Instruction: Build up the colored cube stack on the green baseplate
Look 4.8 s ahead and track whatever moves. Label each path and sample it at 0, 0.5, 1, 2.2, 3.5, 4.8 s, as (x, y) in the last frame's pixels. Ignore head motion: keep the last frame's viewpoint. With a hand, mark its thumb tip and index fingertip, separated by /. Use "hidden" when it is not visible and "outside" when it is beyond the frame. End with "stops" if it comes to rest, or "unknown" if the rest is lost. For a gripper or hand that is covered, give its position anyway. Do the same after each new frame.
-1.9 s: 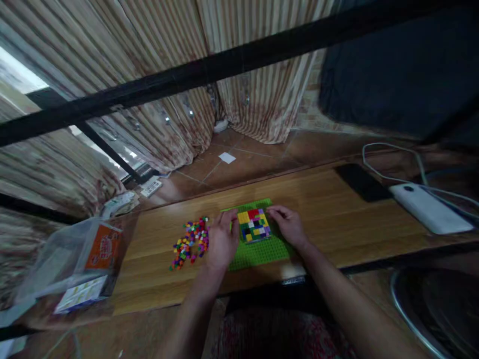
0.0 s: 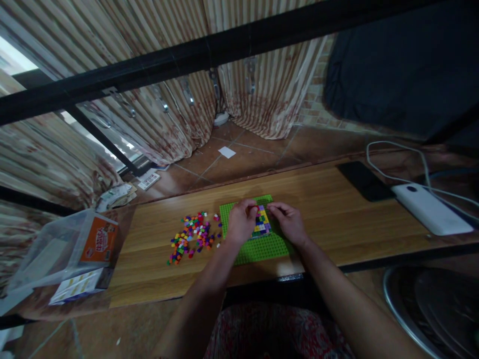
left hand: (254, 208)/(258, 205) (245, 206)/(248, 201) (210, 222)/(215, 220) (259, 213)/(261, 213) (261, 212)/(261, 207) (148, 258)/(148, 254)

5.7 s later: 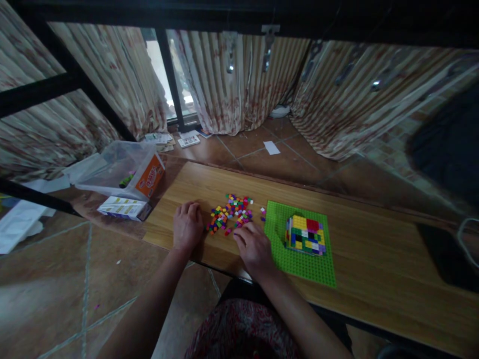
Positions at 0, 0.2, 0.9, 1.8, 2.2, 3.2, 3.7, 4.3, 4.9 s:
small purple brick: hidden (256, 234) (321, 222) (318, 222) hidden hidden hidden hidden hidden
small purple brick: hidden hidden hidden hidden hidden (257, 235) (330, 226) (321, 223) (321, 224)
right hand: (235, 233)/(231, 237) (259, 241)/(251, 239) (324, 223)/(316, 222) (320, 222)/(314, 223) (344, 234)/(336, 230) (262, 237)/(255, 239) (336, 230)/(329, 227) (326, 223)/(317, 224) (324, 224)/(316, 224)

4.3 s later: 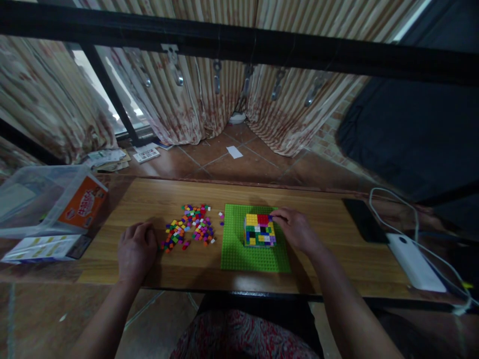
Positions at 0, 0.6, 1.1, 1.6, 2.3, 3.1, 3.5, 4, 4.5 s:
small purple brick: hidden hidden hidden hidden (237, 245) (270, 219) stops
right hand: (274, 217)/(269, 219) (273, 218)/(268, 219) (278, 218)/(275, 215) (212, 235)/(212, 236) (240, 245)/(237, 248) (270, 219)/(270, 220) (270, 220)/(274, 220) (274, 218)/(270, 213) (269, 218)/(266, 214)

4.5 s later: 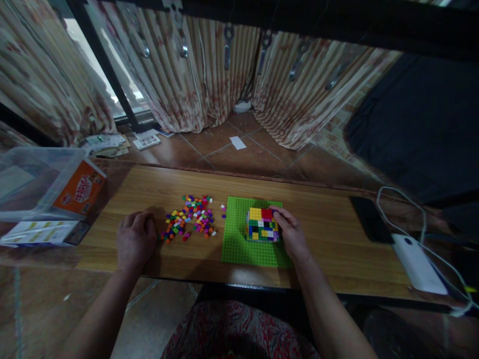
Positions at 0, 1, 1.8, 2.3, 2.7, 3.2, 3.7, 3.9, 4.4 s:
small purple brick: (224, 215) (224, 215) (229, 224) (233, 231) (278, 215) stops
right hand: (274, 213)/(270, 209) (289, 209)/(281, 206) (226, 216)/(222, 218) (237, 232)/(230, 234) (280, 217)/(278, 216) (277, 216)/(278, 214) (279, 213)/(278, 211) (277, 212)/(276, 210) (275, 211)/(273, 211)

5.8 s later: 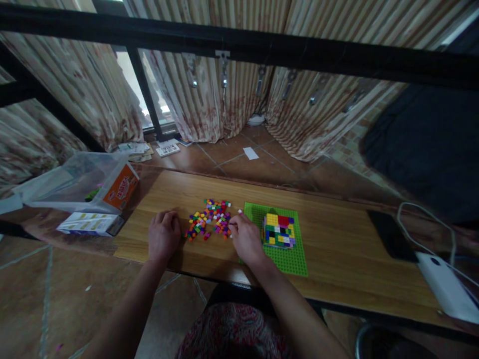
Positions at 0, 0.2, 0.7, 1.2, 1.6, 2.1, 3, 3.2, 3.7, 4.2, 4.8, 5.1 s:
small purple brick: (230, 224) (251, 235) (293, 224) (292, 224) (292, 224) (292, 222) (292, 223) hidden hidden hidden hidden hidden
small purple brick: hidden hidden hidden hidden hidden hidden hidden hidden hidden (227, 214) (300, 225) (294, 223)
right hand: (232, 225)/(228, 228) (255, 236)/(249, 236) (296, 226)/(290, 223) (294, 226)/(292, 221) (293, 226)/(294, 223) (292, 220)/(292, 220) (292, 221)/(291, 219) (292, 220)/(290, 217) (231, 219)/(225, 220) (231, 219)/(222, 218) (302, 230)/(298, 226) (294, 225)/(293, 222)

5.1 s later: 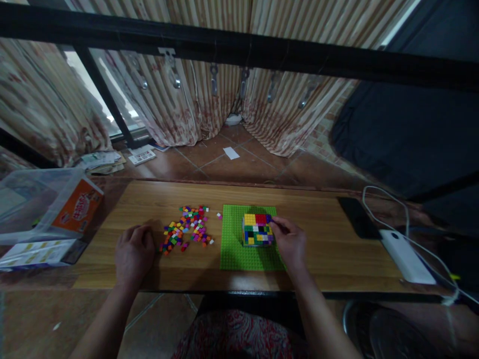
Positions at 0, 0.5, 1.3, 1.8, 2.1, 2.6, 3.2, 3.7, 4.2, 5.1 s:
right hand: (271, 223)/(270, 220) (278, 220)/(275, 220) (269, 218)/(269, 217) (280, 218)/(277, 217) (217, 251)/(211, 249) (191, 251)/(184, 253) (188, 249)/(188, 253) (199, 248)/(191, 251) (201, 219)/(196, 221) (195, 222)/(195, 224)

